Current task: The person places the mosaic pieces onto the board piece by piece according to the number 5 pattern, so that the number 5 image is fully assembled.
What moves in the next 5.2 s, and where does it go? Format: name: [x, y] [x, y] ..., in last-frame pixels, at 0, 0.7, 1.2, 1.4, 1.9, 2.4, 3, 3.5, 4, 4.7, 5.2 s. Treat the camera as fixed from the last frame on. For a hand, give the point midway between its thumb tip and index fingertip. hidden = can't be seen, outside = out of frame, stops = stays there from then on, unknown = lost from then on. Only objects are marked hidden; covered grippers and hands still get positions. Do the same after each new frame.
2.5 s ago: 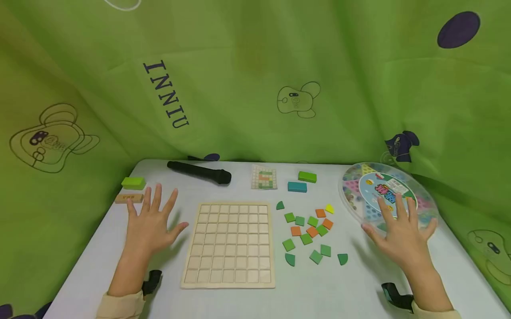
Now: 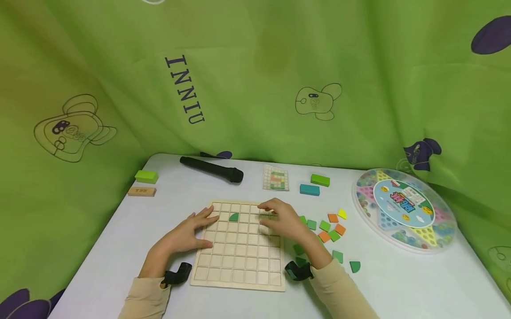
orange square tile: hidden [309, 235] [271, 220] [248, 218] [232, 227] stops
orange square tile: [324, 237] [324, 237] [324, 237] [324, 237] [324, 237] [324, 237] [325, 237] [326, 237] [322, 232] [248, 225] [231, 236]
right hand: [260, 216] [307, 237] [270, 224] [247, 221] [230, 230] [236, 226] [308, 226] [327, 239] [322, 234] [246, 228] [228, 239]

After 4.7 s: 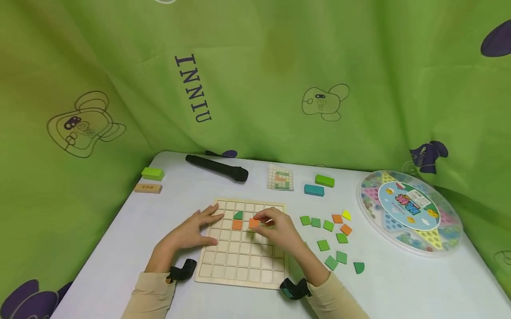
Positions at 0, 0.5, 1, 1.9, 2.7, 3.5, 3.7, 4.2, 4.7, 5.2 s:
orange square tile: [254, 223] [236, 234] stops
orange square tile: [346, 229] [346, 229] [346, 229] [347, 228] [346, 223] [254, 230] [247, 235] stops
right hand: [252, 226] [233, 237] [240, 233] [349, 227] [346, 224] [253, 232] [247, 236] [247, 237] [289, 221] [336, 216]

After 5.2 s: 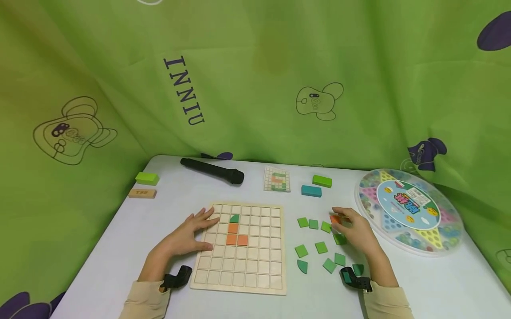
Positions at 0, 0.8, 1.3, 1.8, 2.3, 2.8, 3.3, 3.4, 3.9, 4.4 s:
orange square tile: [335, 219] [330, 219] [295, 226] [255, 241] stops
light green square tile: [303, 222] [303, 222] [303, 222] [303, 222] [303, 222] [303, 222] [303, 222] [302, 222] [292, 219] [255, 215]
right hand: [334, 217] [328, 219] [292, 228] [253, 242] [249, 242] [267, 232] [304, 222] [304, 222] [292, 220] [255, 216]

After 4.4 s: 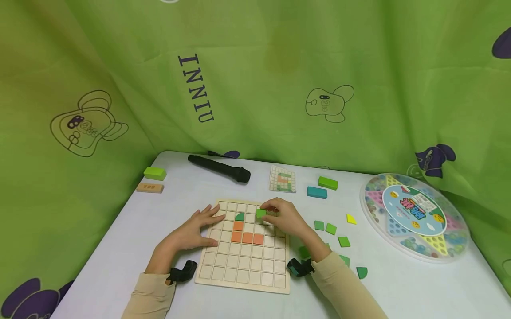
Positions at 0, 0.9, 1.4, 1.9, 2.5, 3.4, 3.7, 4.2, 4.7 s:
light green square tile: [260, 214] [250, 217] stops
medium green square tile: [319, 225] [319, 225] [319, 225] [319, 225] [321, 223] [269, 216] [260, 217] stops
right hand: [261, 215] [250, 217] [289, 215] [324, 220] [323, 225] [270, 217] [261, 218] [261, 219] [308, 219]

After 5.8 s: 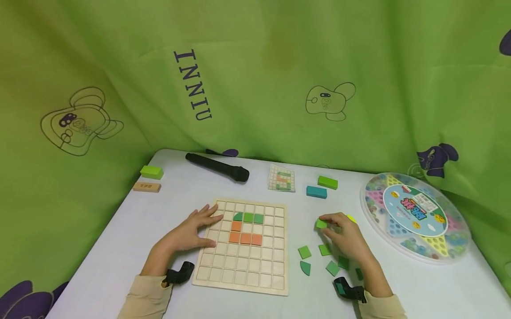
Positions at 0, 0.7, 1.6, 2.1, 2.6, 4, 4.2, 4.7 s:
light green square tile: [321, 224] [270, 220] stops
yellow quarter-circle tile: [352, 219] [352, 219] [352, 219] [349, 217] [350, 220] [267, 239] stops
right hand: [320, 226] [269, 221] [296, 213] [348, 215] [350, 221] [267, 240] [267, 241] [290, 239]

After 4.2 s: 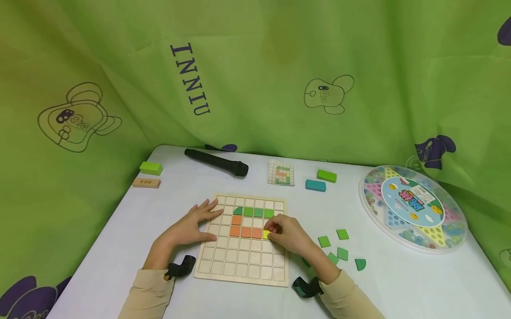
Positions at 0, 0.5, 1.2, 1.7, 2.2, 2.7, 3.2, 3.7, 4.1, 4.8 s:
light green square tile: [304, 246] [304, 246] [303, 240] [276, 246] [268, 244] stops
light green square tile: [324, 241] [324, 241] [324, 241] [324, 241] [324, 241] [324, 241] [324, 241] [316, 241] [284, 252] [267, 257]
right hand: [267, 235] [290, 232] [303, 243] [277, 248] [269, 248] [285, 243] [324, 241] [316, 245] [284, 255] [266, 261]

